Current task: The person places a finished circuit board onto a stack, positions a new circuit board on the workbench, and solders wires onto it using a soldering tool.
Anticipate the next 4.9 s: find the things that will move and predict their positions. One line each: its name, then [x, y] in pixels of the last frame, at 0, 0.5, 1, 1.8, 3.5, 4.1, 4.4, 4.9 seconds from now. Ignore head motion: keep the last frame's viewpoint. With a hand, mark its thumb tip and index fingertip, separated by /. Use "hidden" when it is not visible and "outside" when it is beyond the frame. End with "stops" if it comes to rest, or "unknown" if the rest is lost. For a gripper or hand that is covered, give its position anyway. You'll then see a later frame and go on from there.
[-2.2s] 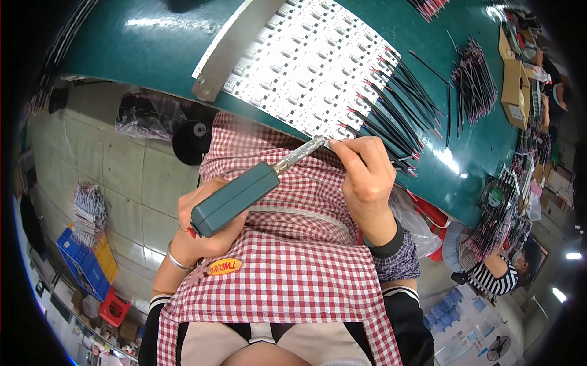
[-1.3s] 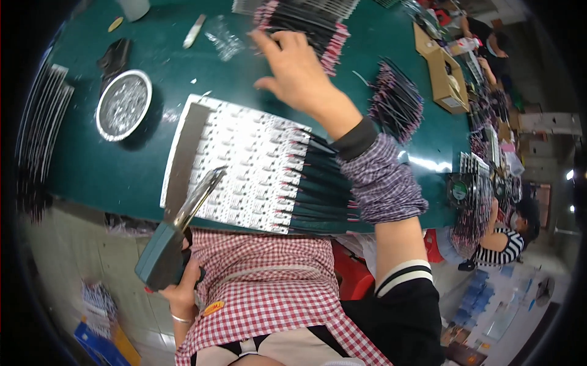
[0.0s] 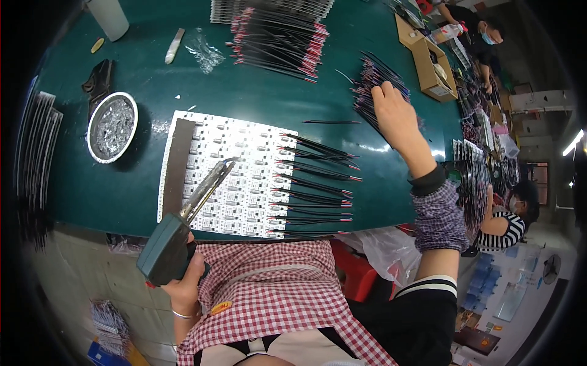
dark green soldering gun: [176, 231] [172, 230] [177, 228] [195, 195] [227, 198] [222, 202] [220, 205] [216, 208]
bunch of thin black wires with red and blue tips: [378, 102] [328, 122] [328, 86] [316, 159] [306, 162] [309, 159] [309, 159] [304, 168]
left hand: [199, 258]/[177, 233] [194, 258]/[172, 233] [199, 258]/[178, 230] [208, 234]/[191, 200] [224, 222]/[221, 212] [119, 286]/[107, 266] [96, 318]/[75, 291] [225, 238]/[219, 227]
right hand: [378, 103]/[376, 97] [335, 124]/[333, 116] [317, 110]/[312, 96] [303, 152]/[285, 135] [292, 159]/[277, 144] [288, 156]/[280, 143] [300, 162]/[284, 140] [292, 173]/[275, 153]

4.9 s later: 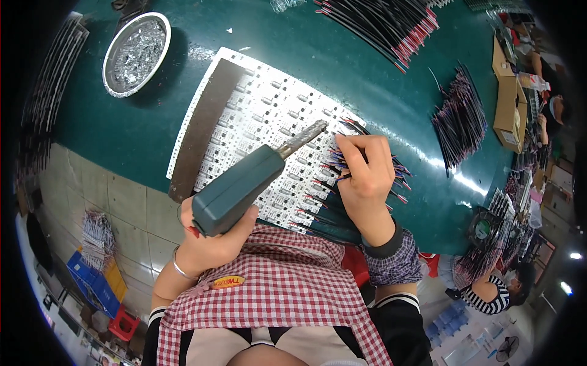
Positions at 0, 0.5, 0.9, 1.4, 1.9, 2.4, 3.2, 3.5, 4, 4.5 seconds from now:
dark green soldering gun: [251, 178] [262, 182] [249, 185] [247, 186] [242, 189] [248, 195] [253, 201] [257, 203] [241, 202] [247, 207]
bunch of thin black wires with red and blue tips: [368, 166] [367, 166] [360, 165] [357, 165] [364, 177] [354, 177] [358, 175] [360, 175] [362, 185] [354, 187]
left hand: [253, 215]/[250, 202] [254, 209]/[254, 200] [242, 214]/[242, 204] [239, 213]/[238, 206] [242, 220]/[242, 209] [241, 222]/[242, 210] [242, 225]/[245, 214] [247, 226]/[246, 217] [240, 231]/[238, 212] [242, 234]/[243, 222]
right hand: [350, 162]/[342, 136] [347, 165]/[339, 136] [342, 160]/[334, 136] [332, 157]/[328, 136] [354, 171]/[338, 129] [338, 177]/[325, 147] [337, 169]/[330, 150] [333, 167]/[331, 152] [340, 178]/[335, 151] [334, 185]/[327, 160]

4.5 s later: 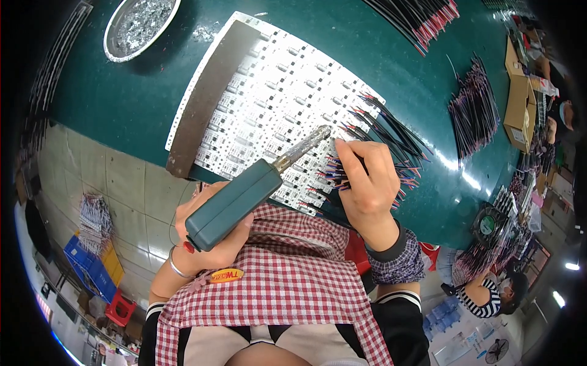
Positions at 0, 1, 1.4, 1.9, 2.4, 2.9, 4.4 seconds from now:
dark green soldering gun: [249, 190] [257, 201] [259, 200] [238, 201] [242, 203] [256, 208] [231, 210]
bunch of thin black wires with red and blue tips: [370, 173] [371, 177] [371, 176] [374, 185] [364, 190] [363, 192] [363, 199]
left hand: [243, 220]/[244, 207] [246, 224]/[251, 213] [247, 223]/[249, 209] [238, 226]/[238, 210] [239, 230]/[239, 213] [246, 230]/[246, 218] [234, 236]/[233, 220]
right hand: [346, 169]/[342, 141] [351, 169]/[345, 145] [345, 167]/[342, 146] [354, 176]/[350, 144] [350, 183]/[336, 155] [348, 186]/[335, 157] [345, 188]/[338, 163]

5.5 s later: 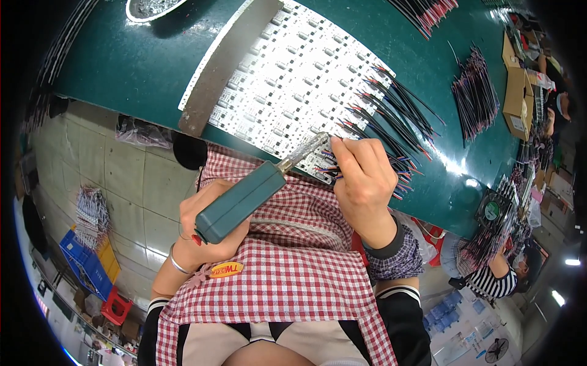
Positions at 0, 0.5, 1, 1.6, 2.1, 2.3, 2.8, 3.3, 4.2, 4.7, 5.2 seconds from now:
dark green soldering gun: [256, 190] [252, 193] [236, 193] [239, 192] [249, 197] [250, 199] [245, 201] [241, 202] [224, 194] [233, 201] [242, 205]
bunch of thin black wires with red and blue tips: [366, 170] [367, 168] [368, 169] [364, 186] [361, 184] [361, 184] [361, 180] [360, 179] [360, 172] [354, 181] [352, 181]
left hand: [244, 212]/[244, 203] [243, 215]/[244, 203] [235, 219]/[235, 204] [237, 219]/[235, 201] [242, 217]/[242, 206] [240, 221]/[241, 208] [237, 221]/[239, 208] [236, 221]/[234, 209] [229, 222]/[230, 220] [232, 227]/[230, 215] [234, 226]/[233, 215]
right hand: [343, 162]/[338, 138] [351, 168]/[337, 140] [351, 166]/[337, 140] [345, 171]/[334, 140] [348, 176]/[330, 149] [339, 171]/[330, 150] [346, 172]/[329, 148] [346, 173]/[328, 148] [346, 158]/[332, 129] [342, 176]/[321, 153] [340, 178]/[320, 157]

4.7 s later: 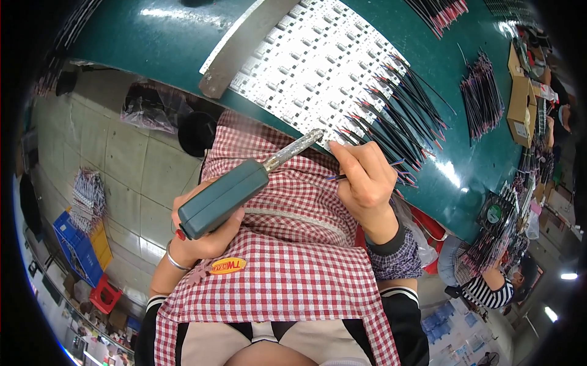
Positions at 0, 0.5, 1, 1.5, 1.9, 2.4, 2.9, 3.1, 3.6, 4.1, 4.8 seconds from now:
dark green soldering gun: [239, 187] [249, 191] [243, 192] [247, 191] [216, 182] [198, 155] [197, 139] [197, 140] [206, 133] [240, 77] [296, 79]
bunch of thin black wires with red and blue tips: [366, 173] [364, 172] [366, 165] [364, 164] [375, 165] hidden hidden hidden hidden hidden hidden
bunch of thick black wires with red and white tips: hidden hidden hidden hidden hidden hidden outside outside [438, 18] [418, 98] [413, 104]
left hand: [236, 215]/[235, 201] [239, 214]/[238, 201] [236, 214]/[236, 201] [237, 214]/[236, 200] [226, 216]/[223, 201] [213, 196]/[207, 170] [212, 182]/[204, 151] [215, 182]/[205, 152] [224, 185]/[210, 138] [241, 145]/[238, 86] [284, 117]/[285, 96]
right hand: [353, 168]/[335, 142] [351, 170]/[334, 145] [353, 166]/[334, 143] [349, 164]/[331, 143] [344, 162]/[344, 145] [460, 65]/[473, 48] outside [401, 2]/outside [405, 33]/[406, 25] [395, 76]/[386, 50] [390, 92]/[380, 59]

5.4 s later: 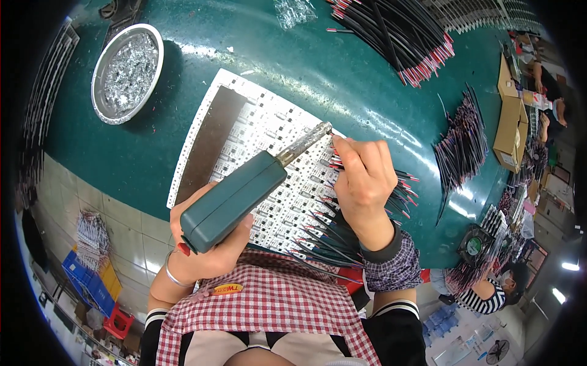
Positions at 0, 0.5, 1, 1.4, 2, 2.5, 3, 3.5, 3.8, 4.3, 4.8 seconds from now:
dark green soldering gun: [249, 186] [258, 189] [253, 191] [253, 192] [233, 195] [239, 199] [246, 199] [245, 200] [245, 203] [238, 205] [244, 209]
bunch of thick black wires with red and white tips: [371, 176] [373, 176] [372, 178] [371, 178] [368, 185] stops
left hand: [244, 221]/[244, 215] [246, 220]/[244, 209] [244, 223]/[243, 215] [243, 223]/[242, 215] [237, 232]/[239, 229] [239, 232]/[236, 219] [240, 232]/[238, 218] [241, 231]/[240, 221] [239, 233]/[237, 222] [235, 238]/[232, 226] [236, 238]/[234, 228]
right hand: [344, 156]/[340, 139] [356, 164]/[338, 138] [345, 157]/[338, 142] [345, 160]/[334, 140] [351, 176]/[333, 138] [342, 171]/[334, 150] [343, 181]/[328, 154] [343, 179]/[327, 154] [341, 174]/[329, 155] [340, 173]/[327, 156] [337, 172]/[327, 157]

